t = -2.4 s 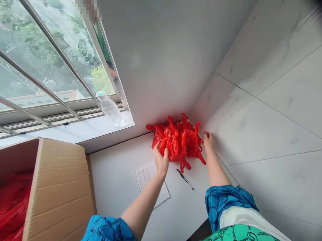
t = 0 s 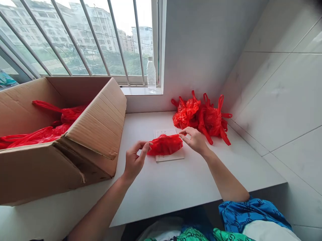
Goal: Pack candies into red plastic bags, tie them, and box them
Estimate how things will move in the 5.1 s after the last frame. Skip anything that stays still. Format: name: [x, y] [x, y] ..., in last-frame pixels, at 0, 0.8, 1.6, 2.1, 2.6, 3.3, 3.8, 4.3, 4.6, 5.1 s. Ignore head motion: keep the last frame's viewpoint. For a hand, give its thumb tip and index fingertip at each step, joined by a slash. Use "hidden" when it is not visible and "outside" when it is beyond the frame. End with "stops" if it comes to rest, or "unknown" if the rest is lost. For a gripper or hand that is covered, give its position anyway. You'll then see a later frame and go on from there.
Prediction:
red plastic bag of candy: [165, 145] [167, 143] [166, 141] [167, 146] [171, 143] [171, 148] [169, 148] [171, 146] [170, 145] [168, 144]
left hand: [151, 145]/[153, 147] [158, 139]/[159, 139] [150, 134]/[150, 137] [156, 137]/[157, 138] [155, 146]/[158, 151] [164, 157]/[160, 158] [168, 149]/[168, 142] [167, 147]/[170, 140] [162, 138]/[163, 138] [162, 138]/[162, 136]
right hand: [179, 136]/[179, 136] [179, 135]/[178, 136] [184, 136]/[183, 135] [177, 136]/[176, 137] [195, 126]/[195, 123] [184, 152]/[185, 148] [178, 144]/[176, 144] [181, 135]/[179, 137] [183, 129]/[181, 131] [180, 131]/[178, 132]

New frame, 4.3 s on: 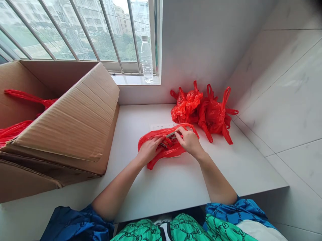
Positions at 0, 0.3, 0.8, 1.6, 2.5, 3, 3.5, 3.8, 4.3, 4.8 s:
red plastic bag of candy: [166, 145] [165, 145] [162, 144] [160, 143] [163, 141] [165, 148] [160, 145] [159, 145] [156, 143] [163, 147]
left hand: [162, 145]/[166, 137] [156, 137]/[157, 136] [156, 136]/[156, 133] [150, 152]/[150, 144] [119, 95]/[111, 87] [168, 126]/[168, 113] [156, 130]/[162, 122] [161, 132]/[163, 124] [149, 119]/[153, 118] [149, 137]/[147, 130]
right hand: [177, 133]/[175, 135] [180, 127]/[178, 129] [176, 130]/[174, 130] [176, 132]/[174, 130] [202, 91]/[198, 87] [166, 116]/[161, 118] [167, 115]/[165, 121] [159, 130]/[160, 129] [171, 145]/[170, 145] [181, 158]/[184, 133]

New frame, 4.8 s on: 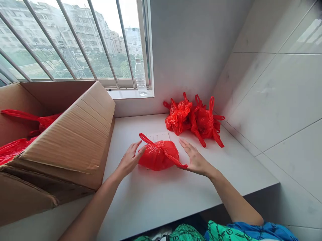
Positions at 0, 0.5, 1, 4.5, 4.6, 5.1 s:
red plastic bag of candy: [159, 155] [158, 156] [158, 156] hidden hidden [22, 146]
red plastic bag of candy: hidden hidden hidden [202, 118] [203, 117] [186, 114]
left hand: [145, 147]/[143, 140] [156, 152]/[155, 144] [156, 152]/[157, 145] [140, 181]/[145, 179] [151, 173]/[154, 175] [144, 144]/[147, 143]
right hand: [177, 164]/[177, 140] [156, 154]/[159, 139] [156, 155]/[158, 142] [211, 122]/[209, 122] [210, 121]/[214, 120] [196, 118]/[195, 118]

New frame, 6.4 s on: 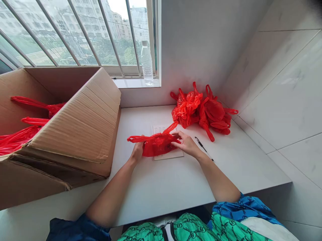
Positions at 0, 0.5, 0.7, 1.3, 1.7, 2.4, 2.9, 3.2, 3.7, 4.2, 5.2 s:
red plastic bag of candy: [159, 145] [159, 150] [159, 153] [162, 147] [162, 149] [162, 147] [162, 149] [163, 148] [165, 144] [167, 143] [163, 146]
left hand: [146, 136]/[152, 142] [153, 139]/[158, 143] [161, 147]/[162, 143] [152, 139]/[155, 136] [159, 145]/[161, 140] [153, 141]/[152, 139] [157, 145]/[160, 142] [156, 143]/[153, 136] [144, 139]/[137, 144] [165, 142]/[166, 130] [163, 153]/[162, 139]
right hand: [173, 143]/[171, 136] [170, 142]/[170, 136] [165, 144]/[164, 140] [175, 137]/[176, 139] [171, 143]/[171, 143] [171, 137]/[173, 138] [165, 142]/[167, 143] [173, 134]/[171, 129] [186, 126]/[184, 124] [168, 139]/[169, 127] [161, 149]/[163, 137]

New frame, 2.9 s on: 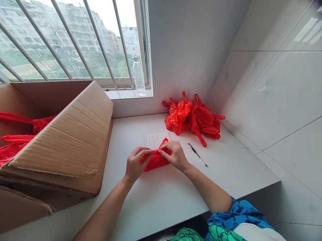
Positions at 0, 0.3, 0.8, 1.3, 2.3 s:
red plastic bag of candy: [156, 159] [157, 157] [159, 153] [161, 153] [158, 156]
left hand: [151, 155]/[153, 152] [149, 153]/[147, 146] [137, 149]/[130, 155] [159, 151]/[160, 139] [158, 163]/[157, 148]
right hand: [159, 151]/[160, 152] [166, 143]/[164, 137] [178, 134]/[177, 132] [162, 148]/[163, 136] [155, 159]/[157, 146]

